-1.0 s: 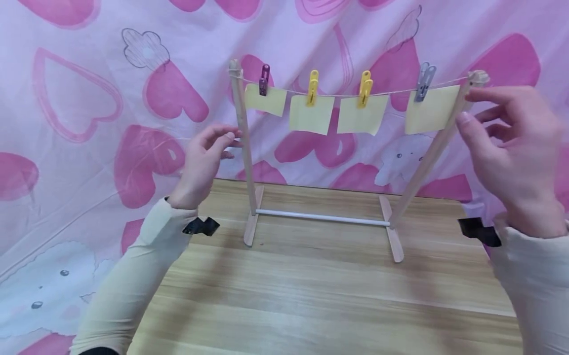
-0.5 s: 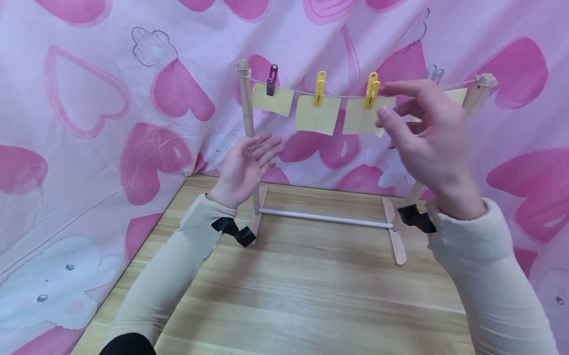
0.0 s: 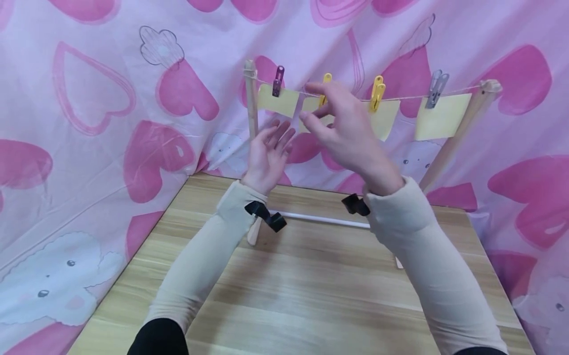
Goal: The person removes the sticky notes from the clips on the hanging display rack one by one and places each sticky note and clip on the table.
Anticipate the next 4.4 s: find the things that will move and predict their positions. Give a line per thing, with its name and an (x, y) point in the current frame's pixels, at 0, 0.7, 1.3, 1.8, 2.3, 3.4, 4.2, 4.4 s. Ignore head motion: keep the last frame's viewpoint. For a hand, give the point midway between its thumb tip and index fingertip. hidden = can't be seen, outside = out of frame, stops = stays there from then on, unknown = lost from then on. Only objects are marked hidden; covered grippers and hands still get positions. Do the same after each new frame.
purple clothespin: (278, 81) (278, 81) (276, 79) (278, 84) (279, 87) (280, 82) (298, 71) (305, 69)
yellow sticky note: (277, 102) (277, 102) (269, 107) (272, 109) (273, 109) (273, 110) (271, 116) (268, 117)
right hand: (303, 98) (275, 72) (270, 74) (277, 78) (278, 74) (282, 64) (306, 50) (313, 50)

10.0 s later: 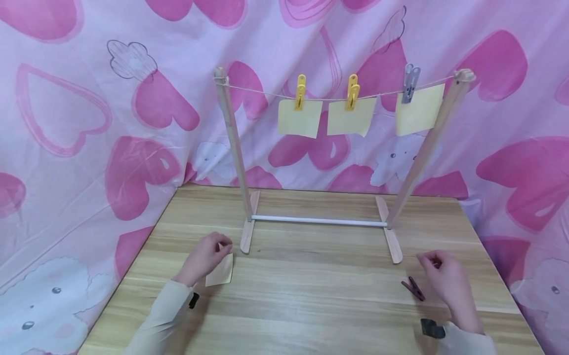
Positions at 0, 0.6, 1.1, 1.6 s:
left hand: (231, 248) (237, 192) (258, 150) (279, 128)
right hand: (425, 259) (423, 200) (385, 138) (327, 100)

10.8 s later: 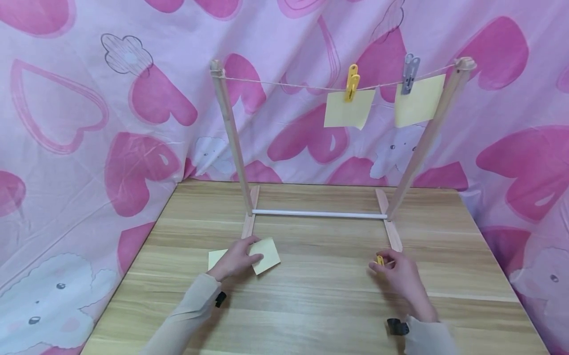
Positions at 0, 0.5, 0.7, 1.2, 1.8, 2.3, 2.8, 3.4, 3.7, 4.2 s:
yellow clothespin: (380, 260) (380, 268) (381, 269) (379, 269) (378, 269) (378, 270) (383, 278) stops
left hand: (263, 252) (262, 254) (261, 254) (260, 253) (262, 252) (263, 255) (265, 249) (276, 212) (280, 185) (290, 145)
right hand: (377, 262) (376, 271) (377, 273) (378, 274) (378, 274) (378, 273) (381, 261) (390, 215) (394, 181) (387, 115)

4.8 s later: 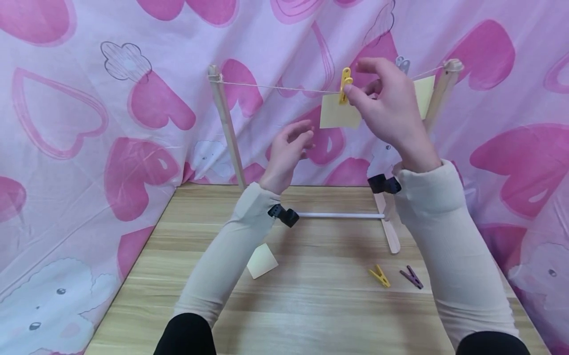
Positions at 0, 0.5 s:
left hand: (313, 125) (334, 119)

